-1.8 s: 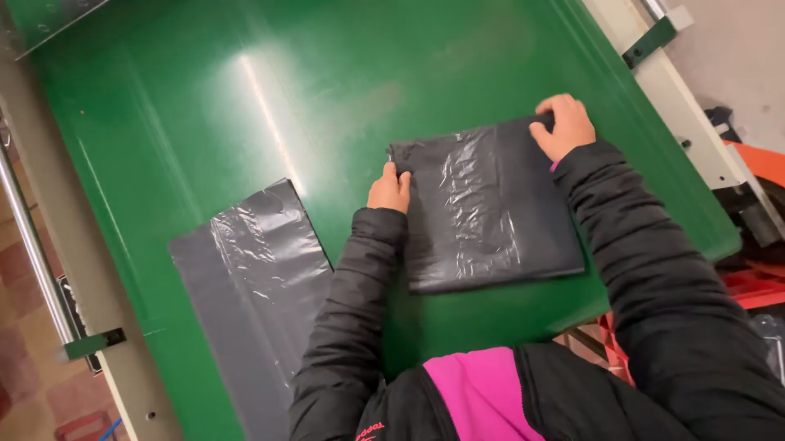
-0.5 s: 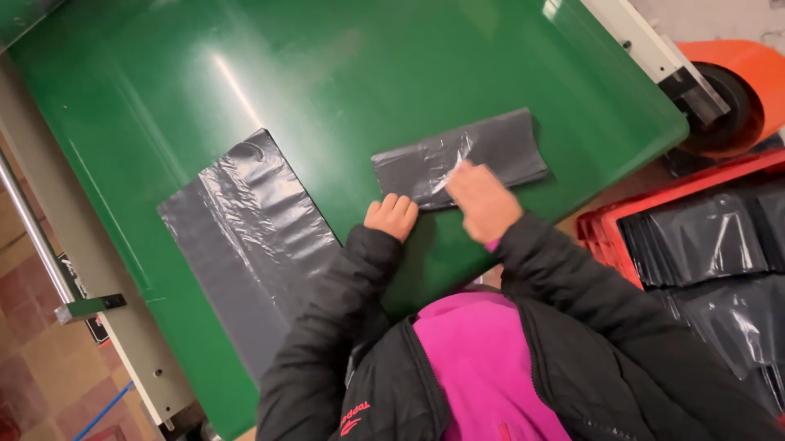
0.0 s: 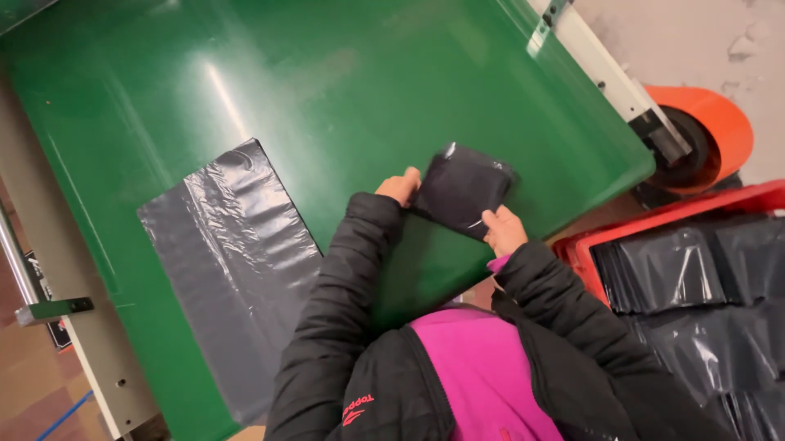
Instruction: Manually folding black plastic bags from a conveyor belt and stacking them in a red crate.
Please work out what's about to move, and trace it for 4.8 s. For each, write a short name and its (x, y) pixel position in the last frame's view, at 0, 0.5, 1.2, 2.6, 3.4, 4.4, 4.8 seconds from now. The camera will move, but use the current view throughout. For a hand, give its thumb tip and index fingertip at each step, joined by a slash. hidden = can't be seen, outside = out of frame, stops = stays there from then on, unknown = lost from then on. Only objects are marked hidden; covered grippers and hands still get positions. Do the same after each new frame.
black plastic bag: (464, 190) (473, 209) (525, 228) stops
black plastic bag: (238, 276) (238, 276) (228, 342) (204, 266) (201, 290) (225, 336) (283, 282)
left hand: (421, 173)/(425, 191) (427, 197)/(406, 190) outside/(239, 437) (219, 273)/(209, 260) (171, 286)/(219, 264) (267, 337)/(269, 331) (282, 273)/(265, 275)
right hand: (483, 213)/(473, 209) (493, 228)/(508, 218) (359, 408)/(317, 411) (296, 202)/(295, 180) (295, 268)/(281, 261) (302, 351)/(282, 348) (335, 276)/(335, 279)

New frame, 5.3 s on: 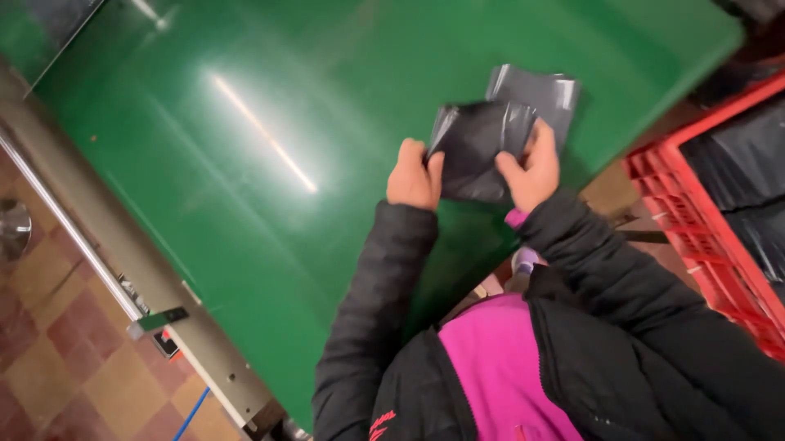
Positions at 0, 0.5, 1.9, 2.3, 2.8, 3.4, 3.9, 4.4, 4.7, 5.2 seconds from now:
black plastic bag: (537, 100) (532, 99) outside hidden hidden hidden hidden hidden hidden hidden
black plastic bag: (478, 149) (526, 104) outside hidden hidden hidden hidden hidden hidden hidden
black plastic bag: hidden hidden hidden outside outside (503, 100) (462, 115) (452, 112) (457, 111) (456, 121)
left hand: (440, 154)/(425, 150) (501, 93)/(473, 87) (730, 223)/(758, 203) (613, 252)/(613, 231) (511, 268)/(497, 227) (565, 207)/(564, 194) (384, 120)/(388, 112) (371, 120)/(364, 123) (413, 116)/(399, 101) (365, 148)/(407, 125)
right hand: (498, 158)/(514, 119) (546, 112)/(588, 65) outside outside (575, 214)/(574, 186) (633, 203)/(626, 172) (510, 40)/(501, 18) (477, 30)/(486, 12) (463, 47)/(460, 17) (512, 89)/(505, 86)

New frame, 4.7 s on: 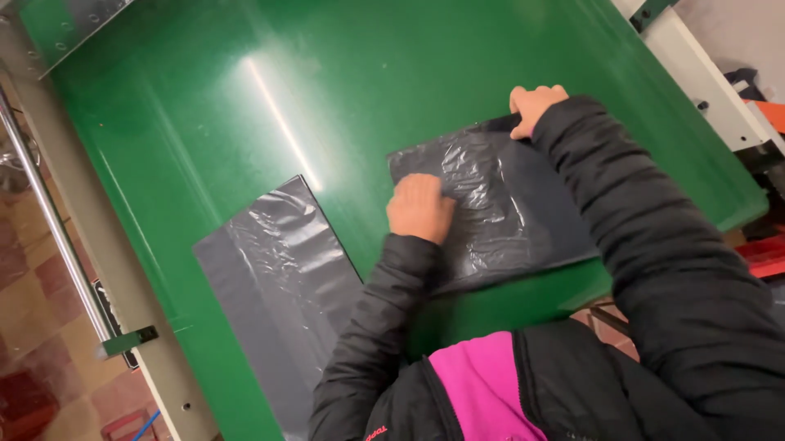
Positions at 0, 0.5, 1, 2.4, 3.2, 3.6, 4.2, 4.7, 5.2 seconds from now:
black plastic bag: (493, 206) (491, 221) (498, 231) (559, 276) stops
black plastic bag: (285, 300) (285, 300) (285, 300) (285, 300) (302, 371) (307, 314) (307, 306) (311, 298) (304, 319)
left hand: (447, 199)/(436, 183) (386, 208)/(434, 194) (451, 287)/(437, 265) (426, 382)/(404, 364) outside (201, 346)/(233, 342) (249, 325)/(237, 316) (263, 321)/(234, 307) (207, 325)/(251, 303)
right hand: (510, 133)/(514, 102) (558, 208)/(552, 205) (556, 249)/(547, 241) (456, 389)/(442, 369) outside (361, 291)/(370, 302) (326, 252)/(329, 233) (307, 249)/(305, 234) (314, 332)/(301, 336)

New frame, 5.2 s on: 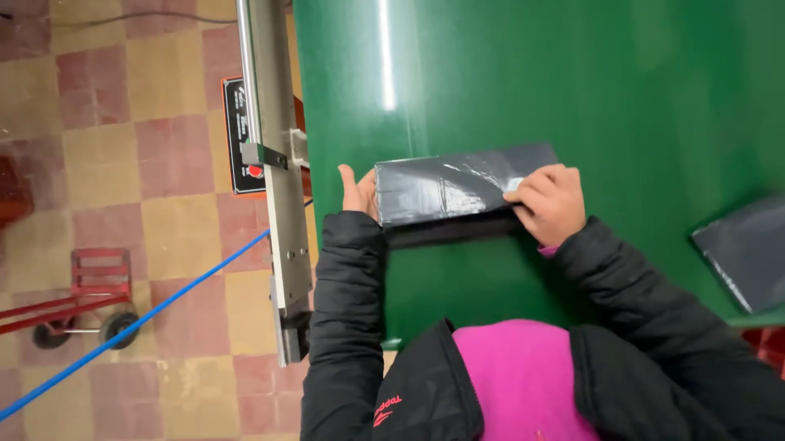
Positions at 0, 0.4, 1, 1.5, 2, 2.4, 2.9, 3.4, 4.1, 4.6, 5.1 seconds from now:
black plastic bag: (748, 251) (748, 251) (748, 251) (748, 251) (748, 251) (754, 190) (761, 219) outside outside hidden hidden
black plastic bag: (464, 192) (474, 202) (507, 183) (513, 182) (759, 206) (741, 191) (742, 215) outside outside hidden hidden
black plastic bag: hidden hidden hidden hidden hidden hidden hidden hidden hidden outside (712, 221)
left hand: (356, 158)/(398, 156) (418, 254)/(411, 225) (477, 187)/(463, 183) (507, 162)/(485, 160) (751, 168)/(722, 162) (743, 155)/(719, 145) (757, 188)/(758, 168) outside outside (682, 314)/(715, 272) (701, 347)/(691, 334)
right hand: (517, 201)/(510, 199) (519, 238)/(513, 229) (525, 219)/(516, 209) (534, 198)/(531, 202) outside outside outside outside outside (732, 364)/(728, 342) (752, 325)/outside

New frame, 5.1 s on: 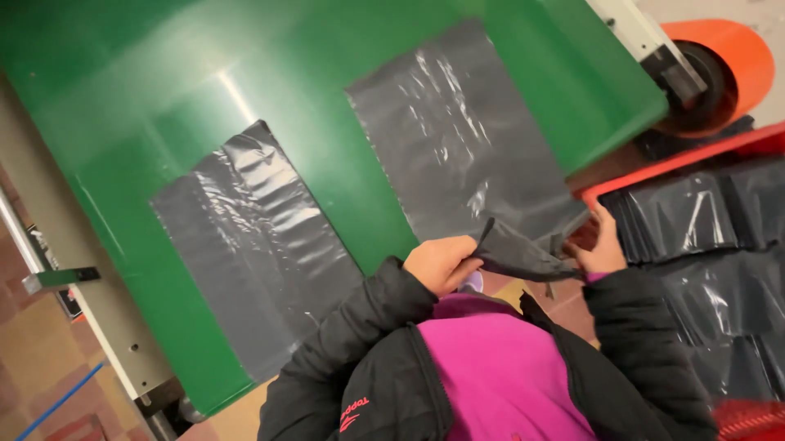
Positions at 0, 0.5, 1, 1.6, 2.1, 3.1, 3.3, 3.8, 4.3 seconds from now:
black plastic bag: (472, 159) (452, 160) (439, 147) (435, 138) (426, 146) (455, 162) (453, 172) (426, 191) (423, 207)
black plastic bag: (255, 249) (255, 249) (255, 249) (255, 249) (255, 249) (255, 249) (255, 249) (255, 249) (200, 286)
left hand: (478, 263)/(468, 254) (394, 154)/(391, 157) (369, 113)/(359, 108) (366, 99)/(352, 91) (357, 119)/(395, 123) (433, 216)/(441, 213) (417, 156)/(421, 183) (399, 177)/(379, 180) (219, 383)/(230, 386)
right hand: (571, 236)/(594, 204) (556, 196)/(533, 188) (505, 119)/(509, 116) (469, 77)/(474, 46) (446, 86)/(448, 84) (430, 224)/(420, 201) (451, 223)/(443, 209) (465, 208)/(457, 209) (360, 336)/(360, 331)

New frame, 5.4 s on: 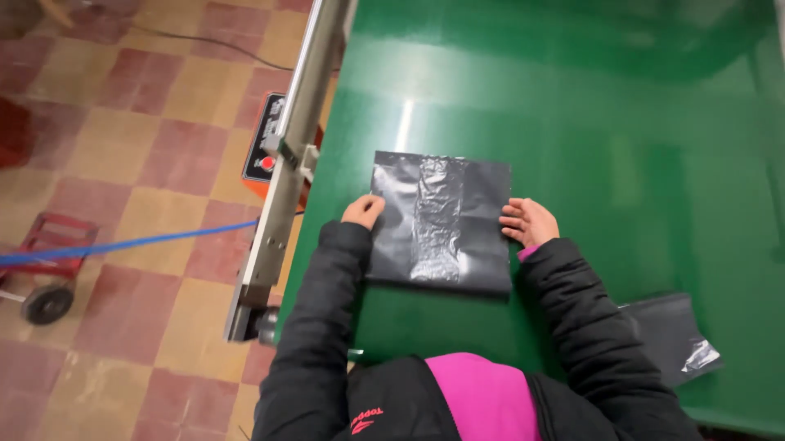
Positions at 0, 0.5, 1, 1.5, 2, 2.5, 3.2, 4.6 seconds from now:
black plastic bag: (669, 339) (669, 339) (669, 339) (669, 339) (669, 339) (669, 339) (756, 284) outside
black plastic bag: (440, 223) (451, 178) (450, 179) (471, 223) (523, 246) (554, 226) outside outside
left hand: (380, 195)/(383, 201) (401, 202)/(396, 188) (414, 182)/(424, 184) (394, 226)/(367, 195) (456, 288)/(453, 282) (502, 206)/(486, 202) (724, 246)/(713, 231) outside
right hand: (532, 195)/(512, 198) (488, 168)/(498, 151) (483, 157)/(487, 154) (489, 258)/(488, 255) (465, 295)/(451, 278) (526, 256)/(516, 250) (775, 302)/outside outside

